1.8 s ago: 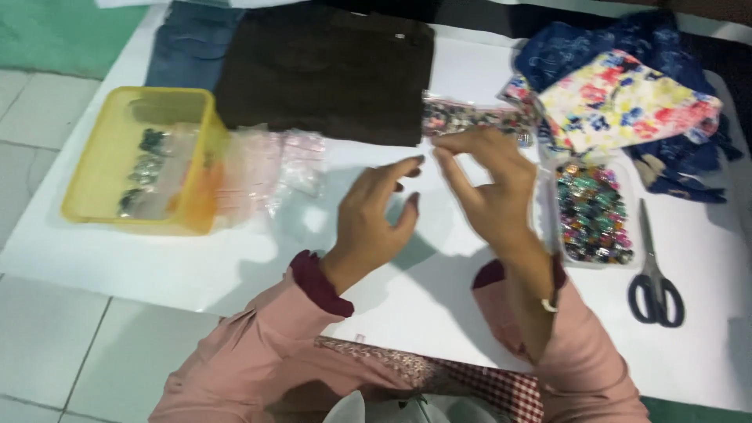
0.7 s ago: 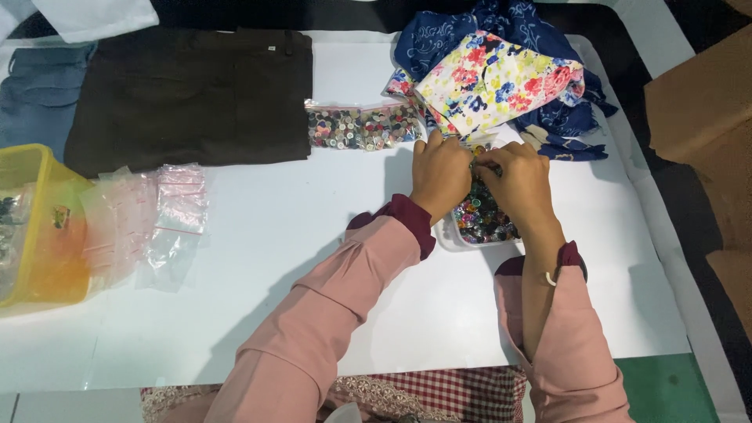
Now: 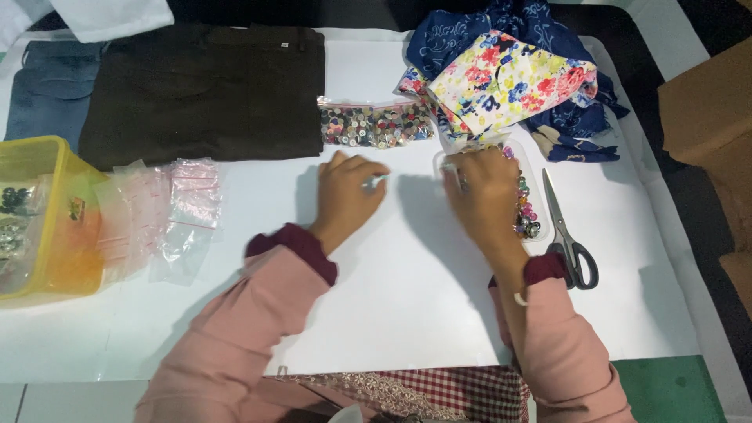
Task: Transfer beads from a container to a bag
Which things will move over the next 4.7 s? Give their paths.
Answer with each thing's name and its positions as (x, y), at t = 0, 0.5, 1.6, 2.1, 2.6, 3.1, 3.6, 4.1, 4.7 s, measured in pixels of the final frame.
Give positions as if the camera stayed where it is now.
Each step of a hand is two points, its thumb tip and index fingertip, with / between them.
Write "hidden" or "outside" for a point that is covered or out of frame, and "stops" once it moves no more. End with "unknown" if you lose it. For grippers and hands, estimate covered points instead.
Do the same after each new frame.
teal bead: (383, 176) (342, 193) stops
teal bead: (445, 167) (346, 194) (366, 195) stops
teal bead: hidden hidden hidden hidden hidden hidden hidden (427, 159) (344, 199)
left hand: (382, 183)/(386, 175) (336, 197)/(340, 192) (467, 189)/(465, 188) (469, 185)/(468, 184) (473, 178)/(475, 176) (468, 179)/(469, 177) (470, 181)/(468, 178) (424, 167)/(416, 161) (338, 206)/(336, 201)
right hand: (451, 170)/(451, 162) (358, 196)/(352, 191) (480, 178)/(479, 172) (498, 169)/(493, 167) (489, 178)/(484, 172) (490, 174)/(491, 175) (488, 175)/(488, 173) (494, 155)/(496, 154) (363, 204)/(357, 187)

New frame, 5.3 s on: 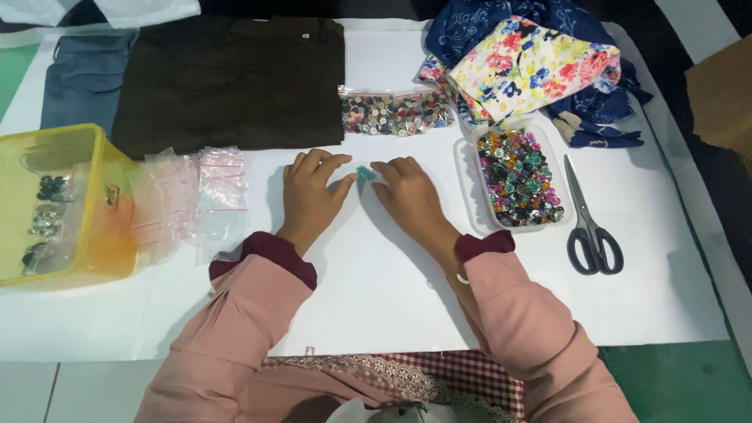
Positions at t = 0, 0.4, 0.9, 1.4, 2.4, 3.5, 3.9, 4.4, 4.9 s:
teal bead: hidden hidden hidden hidden (375, 174) (354, 181) stops
teal bead: hidden hidden hidden hidden (420, 186) (374, 182) stops
left hand: (352, 174)/(348, 161) (401, 203)/(396, 183) (506, 193)/(505, 188) (508, 190)/(508, 184) (376, 178)/(372, 174) (355, 182)/(357, 161) (431, 197)/(446, 181) (518, 169)/(524, 158) (515, 157)/(524, 152)
right hand: (380, 183)/(376, 166) (527, 151)/(523, 145) (515, 185)/(516, 173) (521, 171)/(521, 159) (426, 192)/(419, 183) (394, 180)/(390, 163) (548, 157)/(548, 146) (538, 165)/(538, 159) (542, 153)/(546, 151)

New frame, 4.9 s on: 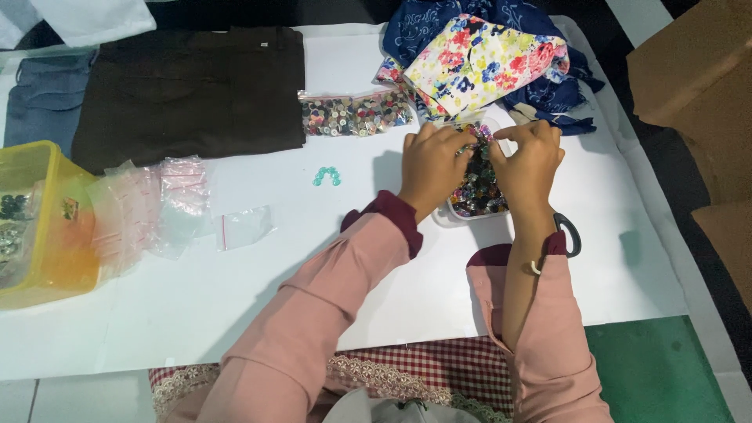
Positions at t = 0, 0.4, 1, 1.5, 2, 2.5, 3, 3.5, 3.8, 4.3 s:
small clear zip bag: (244, 228) (244, 228) (244, 228) (244, 228) (266, 251) (292, 244) (318, 190) (322, 171) (305, 173) (319, 176)
teal bead: hidden (349, 173) (311, 188) (311, 190) (296, 193) (296, 193) (296, 193) (296, 193) hidden hidden
teal bead: hidden (384, 161) (332, 186) (325, 189) (316, 193) (316, 193) (316, 193) (316, 193) hidden hidden
left hand: (467, 150)/(475, 144) (351, 174)/(347, 173) (312, 194)/(309, 188) (313, 194)/(310, 185) (192, 212)/(180, 195) (240, 275)/(215, 212) (250, 206)/(267, 183) (266, 162)/(260, 165) (265, 167)/(255, 176) (295, 189)/(278, 155)
right hand: (495, 145)/(497, 142) (395, 156)/(391, 157) (341, 190)/(338, 185) (338, 192)/(336, 186) (235, 268)/(230, 242) (241, 244)/(236, 243) (286, 169)/(284, 157) (305, 147)/(300, 136) (273, 172)/(271, 171) (284, 180)/(279, 172)

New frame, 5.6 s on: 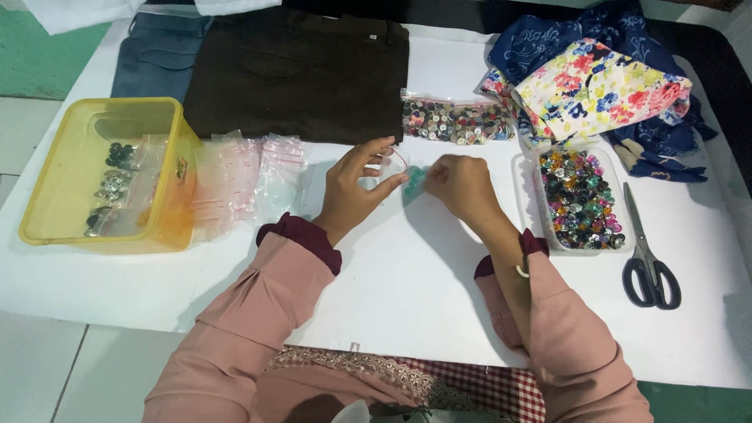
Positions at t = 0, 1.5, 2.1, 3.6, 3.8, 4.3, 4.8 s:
right hand: (431, 183)/(433, 174) (436, 168)/(435, 159) (407, 158)/(411, 146) (406, 161)/(406, 146) (428, 144)/(425, 134) (417, 190)/(409, 178) (413, 155)/(417, 140)

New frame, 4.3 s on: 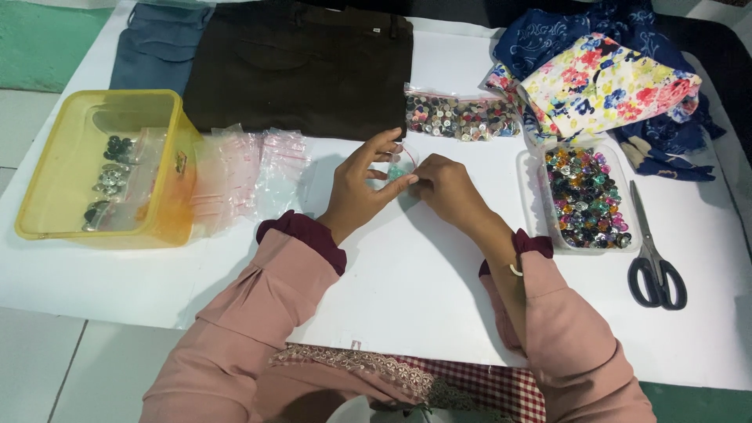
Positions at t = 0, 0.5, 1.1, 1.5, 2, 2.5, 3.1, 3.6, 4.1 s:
small clear zip bag: (397, 168) (398, 167) (396, 162) (407, 173) (378, 192) (289, 209) (50, 149) (125, 155) (114, 149)
left hand: (414, 178)/(398, 130) (414, 180)/(400, 131) (398, 167)/(399, 133) (411, 168)/(406, 161) (375, 165)/(374, 163) (280, 200)/(271, 188) (5, 152)/outside (134, 179)/(132, 173) (80, 127)/(102, 105)
right hand: (419, 187)/(411, 175) (416, 151)/(419, 136) (409, 163)/(405, 160) (413, 156)/(413, 150) (384, 174)/(388, 171) (293, 207)/(295, 205) (102, 143)/(95, 135) (162, 144)/(163, 150) (175, 135)/(177, 136)

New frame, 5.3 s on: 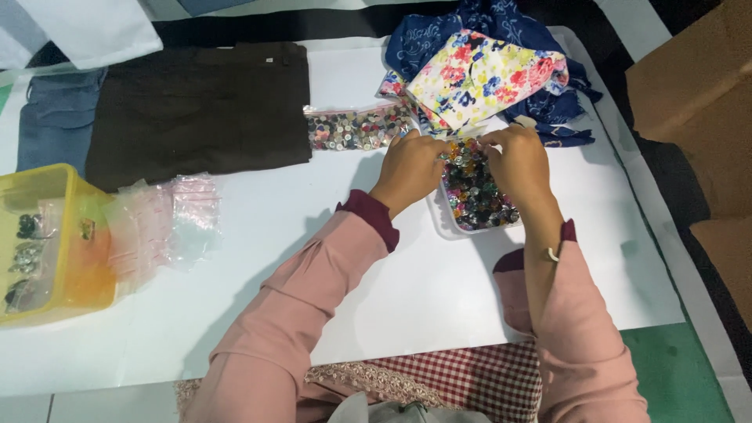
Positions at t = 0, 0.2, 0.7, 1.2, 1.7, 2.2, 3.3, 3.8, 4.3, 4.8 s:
orange bead: hidden hidden hidden (454, 162) (453, 162) (449, 161) (329, 189) stops
orange bead: hidden hidden hidden hidden hidden (460, 157) hidden (336, 184) stops
left hand: (440, 163)/(448, 154) (446, 153)/(449, 145) (449, 162)/(452, 153) (452, 165)/(457, 156) (451, 166)/(454, 157) (451, 162)/(453, 151) (333, 190)/(332, 170) (443, 189)/(448, 184) (458, 179)/(457, 173) (460, 177)/(456, 176)
right hand: (490, 150)/(483, 143) (473, 147)/(470, 138) (470, 162)/(468, 155) (486, 156)/(473, 147) (466, 164)/(468, 154) (467, 156)/(468, 153) (359, 182)/(351, 173) (485, 160)/(478, 156) (474, 167)/(469, 164) (468, 163)/(470, 156)

